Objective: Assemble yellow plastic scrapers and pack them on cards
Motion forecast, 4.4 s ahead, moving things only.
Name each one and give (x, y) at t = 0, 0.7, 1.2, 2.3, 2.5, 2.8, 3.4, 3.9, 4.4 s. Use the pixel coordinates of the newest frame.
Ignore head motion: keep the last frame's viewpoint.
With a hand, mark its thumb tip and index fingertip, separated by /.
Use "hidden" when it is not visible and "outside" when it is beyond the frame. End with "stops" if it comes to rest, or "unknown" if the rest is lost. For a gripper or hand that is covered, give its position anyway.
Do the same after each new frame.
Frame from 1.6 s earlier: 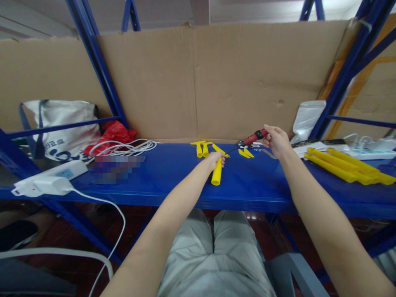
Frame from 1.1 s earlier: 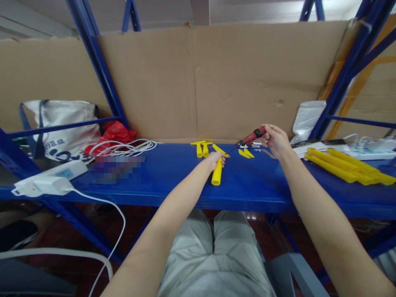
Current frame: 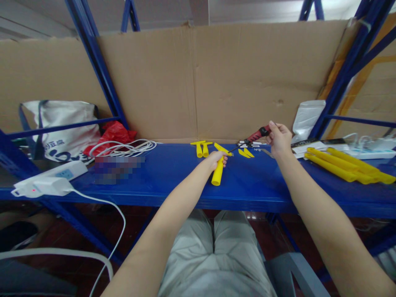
red and black screwdriver: (255, 136) (250, 144) (232, 153) (234, 160) stops
left hand: (227, 155)/(227, 154) (227, 153)/(227, 152) (221, 149)/(222, 147) (224, 156)/(226, 144) (224, 157)/(228, 145) (226, 158)/(230, 146) (230, 160)/(238, 149) (230, 160)/(238, 149) (230, 161)/(238, 152)
right hand: (269, 120)/(273, 128) (260, 126)/(266, 133) (239, 146)/(244, 150) (253, 146)/(250, 146) (264, 145)/(260, 142) (261, 153)/(258, 149) (256, 151)/(255, 149) (257, 155)/(255, 157) (241, 149)/(241, 150)

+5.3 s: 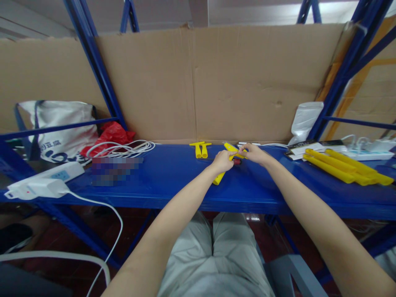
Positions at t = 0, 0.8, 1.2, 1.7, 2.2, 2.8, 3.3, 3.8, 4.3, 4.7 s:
yellow plastic scraper: (224, 166) (224, 165) (230, 153) (236, 152) (224, 165) stops
left hand: (230, 162)/(238, 152) (230, 159)/(237, 150) (228, 160)/(237, 150) (226, 160)/(237, 148) (232, 158)/(229, 142) (231, 159)/(229, 146) stops

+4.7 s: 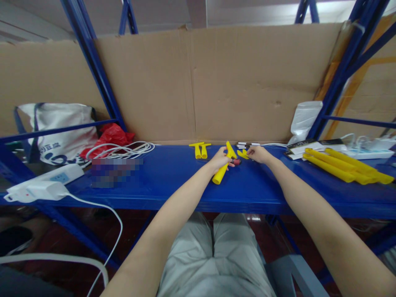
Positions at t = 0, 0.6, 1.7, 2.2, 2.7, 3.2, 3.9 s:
red and black screwdriver: (235, 162) (235, 162) (235, 162) (235, 162) (235, 162) (230, 161) (238, 146)
left hand: (232, 161)/(230, 148) (232, 161)/(230, 147) (235, 160)/(232, 147) (237, 160)/(236, 148) (239, 159)/(238, 146) (226, 150)/(219, 144) (223, 153)/(219, 145)
right hand: (250, 155)/(246, 156) (254, 159)/(253, 161) (238, 146)/(236, 148) (237, 146)/(236, 148) (237, 145)/(238, 141) (233, 157)/(234, 157) (244, 137)/(248, 143)

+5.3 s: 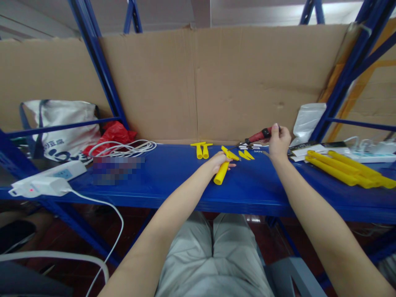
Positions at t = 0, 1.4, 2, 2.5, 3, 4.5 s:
left hand: (232, 160)/(233, 153) (229, 160)/(229, 152) (223, 158)/(221, 147) stops
right hand: (277, 123)/(271, 128) (267, 125)/(267, 130) (269, 123)/(264, 129) (265, 126)/(266, 130) unknown

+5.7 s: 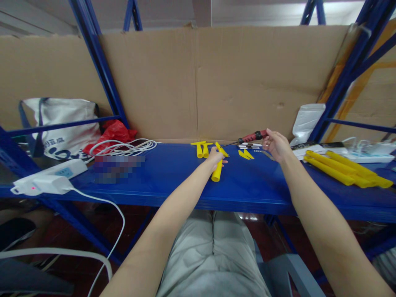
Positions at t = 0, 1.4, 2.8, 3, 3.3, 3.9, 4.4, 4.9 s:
red and black screwdriver: (250, 137) (251, 142) (257, 161) (252, 159) stops
yellow plastic scraper: (218, 164) (219, 165) (225, 159) stops
black and white packaging card: hidden hidden (250, 144) (250, 144) (250, 144) (249, 144) (255, 126) (246, 128)
left hand: (224, 157)/(221, 148) (223, 157)/(221, 147) (224, 152)/(222, 144) (216, 150)/(217, 143) (214, 155)/(219, 154) (218, 156)/(225, 157) (222, 157)/(222, 155) (226, 157)/(225, 158)
right hand: (264, 128)/(269, 135) (262, 130)/(265, 138) (264, 159)/(270, 159) (263, 155)/(270, 155) (257, 147)/(261, 146) (252, 145)/(257, 143) (262, 126)/(270, 124) (250, 132)/(255, 132)

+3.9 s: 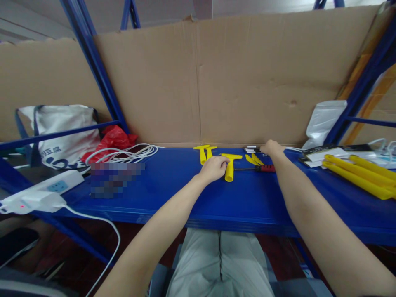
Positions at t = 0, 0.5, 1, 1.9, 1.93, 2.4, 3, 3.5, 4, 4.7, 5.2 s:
yellow plastic scraper: (230, 167) (230, 166) (229, 166) (221, 155) (219, 153) (207, 149) (230, 155) (236, 155) (238, 157) stops
black and white packaging card: (257, 148) (264, 128) (256, 131) (246, 136) (245, 137) (235, 146) (229, 149) (231, 143) (232, 143) (234, 141) (229, 146)
left hand: (224, 163)/(231, 163) (228, 163)/(228, 160) (232, 163)/(231, 164) (220, 147)/(219, 148) (217, 144)/(216, 146) (202, 145)/(206, 145) (219, 142)/(224, 141) (214, 135)/(226, 141) (214, 133)/(229, 138) (216, 135)/(231, 138) (224, 144)/(221, 141)
right hand: (260, 148)/(265, 146) (273, 127)/(282, 125) (260, 135)/(266, 135) (252, 137)/(258, 140) (252, 136)/(258, 140) (243, 144)/(247, 146) (237, 146)/(243, 150) (239, 143)/(246, 147) (241, 143)/(246, 147) (242, 139)/(248, 144) (240, 147)/(244, 142)

